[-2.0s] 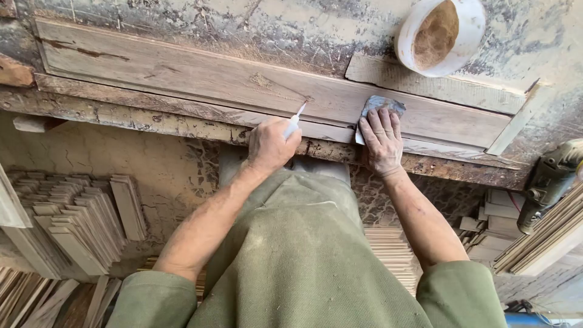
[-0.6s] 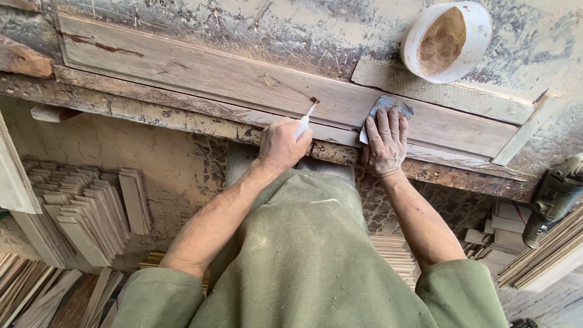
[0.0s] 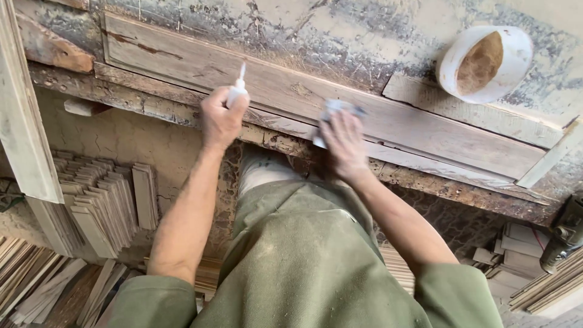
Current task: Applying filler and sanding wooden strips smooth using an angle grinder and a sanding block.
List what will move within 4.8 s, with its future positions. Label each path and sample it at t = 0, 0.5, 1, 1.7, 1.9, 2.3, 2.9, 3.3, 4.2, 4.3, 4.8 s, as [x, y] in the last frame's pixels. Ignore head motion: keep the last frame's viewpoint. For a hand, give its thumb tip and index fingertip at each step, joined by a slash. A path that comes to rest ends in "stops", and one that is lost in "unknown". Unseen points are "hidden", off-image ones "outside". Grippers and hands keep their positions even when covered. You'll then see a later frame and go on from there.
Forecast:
small white glue bottle: [237, 94] [256, 102] [288, 122] [324, 131] [329, 133] [300, 126] [451, 166] [464, 174] [568, 140] [569, 168] outside
blue-grey sandpaper piece: [339, 118] [388, 120] [421, 125] [422, 127] [418, 124] [321, 124] [538, 175] outside outside outside outside
white tub of filler powder: [484, 63] [484, 63] [484, 63] [484, 63] [484, 63] [484, 63] [484, 63] [484, 63] outside outside outside
left hand: [244, 97]/[241, 106] [264, 107]/[258, 114] [295, 126]/[282, 135] [329, 136]/[312, 144] [333, 139]/[317, 146] [305, 131]/[297, 136] [457, 168]/[458, 158] [468, 182]/[470, 170] [564, 151]/[575, 134] [565, 179]/[577, 160] outside
right hand: [328, 139]/[320, 121] [377, 139]/[366, 122] [398, 149]/[404, 124] [399, 149]/[405, 126] [397, 146]/[402, 123] [326, 146]/[317, 131] [527, 186]/[533, 171] [577, 188]/outside outside outside outside

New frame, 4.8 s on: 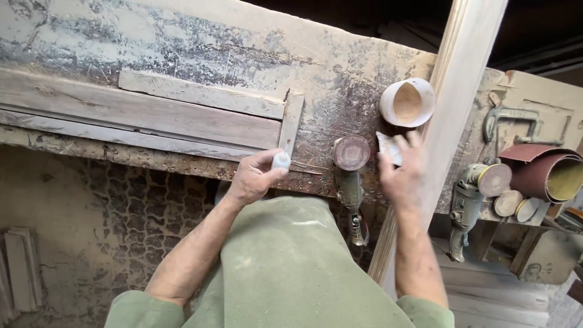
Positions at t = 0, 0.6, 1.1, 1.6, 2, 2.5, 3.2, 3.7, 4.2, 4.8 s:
small white glue bottle: [281, 161] [193, 272] hidden hidden hidden hidden hidden [265, 212] [378, 166] [360, 173]
blue-grey sandpaper piece: [389, 149] [359, 140] stops
green angle grinder with sanding disc: [350, 182] [350, 182] [350, 182] [350, 182] [350, 182] [350, 182] [350, 182] [350, 182] [350, 182] [363, 164]
left hand: [289, 175]/[286, 153] [214, 267]/[210, 261] outside outside outside outside outside [155, 279]/[156, 284] [189, 233]/[190, 238] [187, 213]/[187, 218]
right hand: [380, 153]/[393, 138] [195, 256]/[190, 251] outside outside outside outside outside [279, 210]/[279, 206] [383, 166]/[391, 165] [340, 169]/[367, 156]

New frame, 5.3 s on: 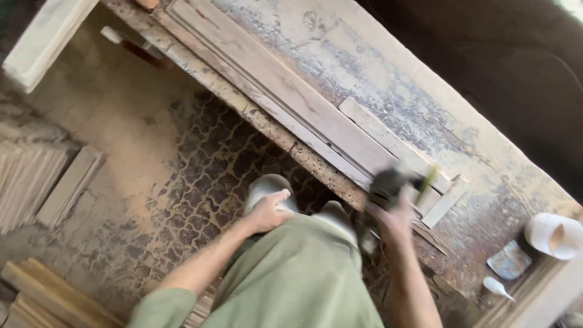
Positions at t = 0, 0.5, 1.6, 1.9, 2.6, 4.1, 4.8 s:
green angle grinder with sanding disc: [387, 196] [271, 143] [336, 151] [384, 188] [386, 213] [457, 169] [249, 61]
left hand: [290, 217]/[288, 195] [257, 208]/[255, 206] [317, 186]/[312, 208] [348, 216]/[336, 224] [368, 238]/[355, 243] [389, 204]/[362, 206] [212, 100]/[194, 118]
right hand: [360, 201]/[384, 178] [260, 146]/[272, 132] [331, 155]/[333, 151] [385, 187]/[385, 183] [394, 213]/[396, 211] [408, 203]/[401, 197] [224, 70]/[240, 71]

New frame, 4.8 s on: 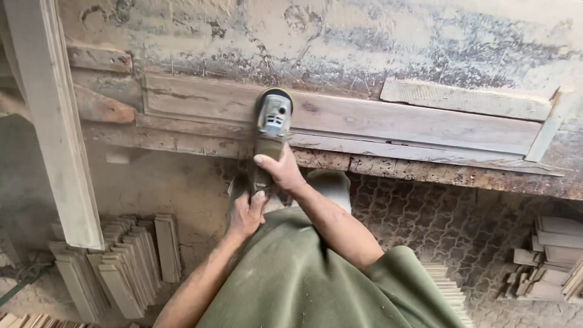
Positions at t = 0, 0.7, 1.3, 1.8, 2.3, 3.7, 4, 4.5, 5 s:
green angle grinder with sanding disc: [271, 138] [338, 146] [324, 113] [181, 109] [124, 107] [306, 128] [188, 125] [255, 135] [502, 155]
left hand: [265, 194]/[260, 211] [322, 195]/[313, 205] [316, 169]/[310, 179] [188, 164]/[200, 189] [128, 157]/[150, 181] [287, 180]/[282, 192] [201, 180]/[214, 200] [243, 190]/[243, 216] [476, 194]/[446, 196]
right hand: [255, 160]/[265, 142] [318, 161]/[324, 150] [308, 134]/[313, 121] [159, 133]/[173, 115] [106, 131]/[122, 111] [294, 147]/[296, 138] [161, 148]/[169, 130] [237, 156]/[248, 141] [488, 157]/[482, 150]

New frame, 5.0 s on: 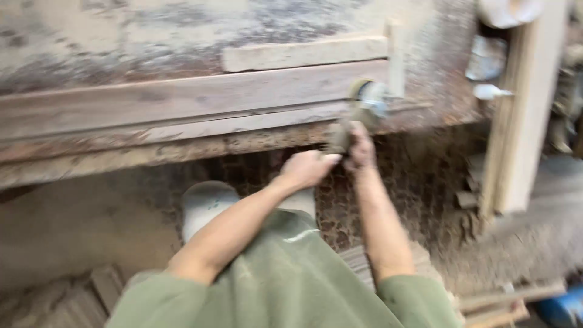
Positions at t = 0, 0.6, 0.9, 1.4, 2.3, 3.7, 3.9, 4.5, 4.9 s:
green angle grinder with sanding disc: [359, 118] [117, 148] outside [33, 163] [385, 203] [479, 144] [476, 109] [461, 91] [461, 91]
wooden plank with knots and cracks: [173, 100] [173, 100] [173, 100] [173, 100] [173, 100] [173, 100] [173, 100] [132, 85] [157, 93]
left hand: [335, 162]/[320, 170] [158, 197]/[160, 212] outside/[45, 234] [79, 214]/[106, 241] [345, 229]/[344, 226] [315, 211]/[314, 208] [278, 212]/[277, 215] [155, 69]/[141, 74] [196, 88]/[189, 76]
right hand: [354, 123]/[349, 118] [126, 166]/[138, 150] outside [35, 180]/[58, 160] [381, 186]/[370, 172] [453, 127]/[472, 114] [451, 111]/[488, 104] [423, 117]/[462, 106] [299, 167]/[310, 155]

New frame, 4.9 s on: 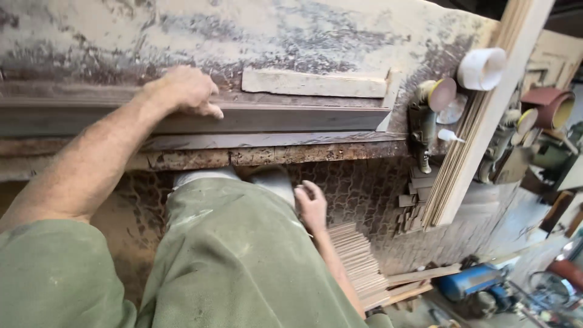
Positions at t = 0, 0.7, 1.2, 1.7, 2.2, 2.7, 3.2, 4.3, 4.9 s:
wooden plank with knots and cracks: [173, 118] [172, 216] outside outside hidden hidden hidden hidden outside
plain pale wooden plank: [496, 100] [496, 100] [496, 100] [496, 100] [496, 100] [496, 100] [496, 100] [559, 154] [461, 164]
left hand: [211, 118]/[204, 107] [149, 259]/[144, 226] outside outside outside [231, 209]/[229, 205] [304, 191]/[302, 194] [358, 212]/[346, 215] [372, 216]/[362, 212]
right hand: [292, 192]/[301, 182] [201, 201]/[203, 200] [136, 230]/[146, 215] [214, 248]/[210, 253] [186, 248]/[183, 251] [235, 234]/[234, 230] unknown

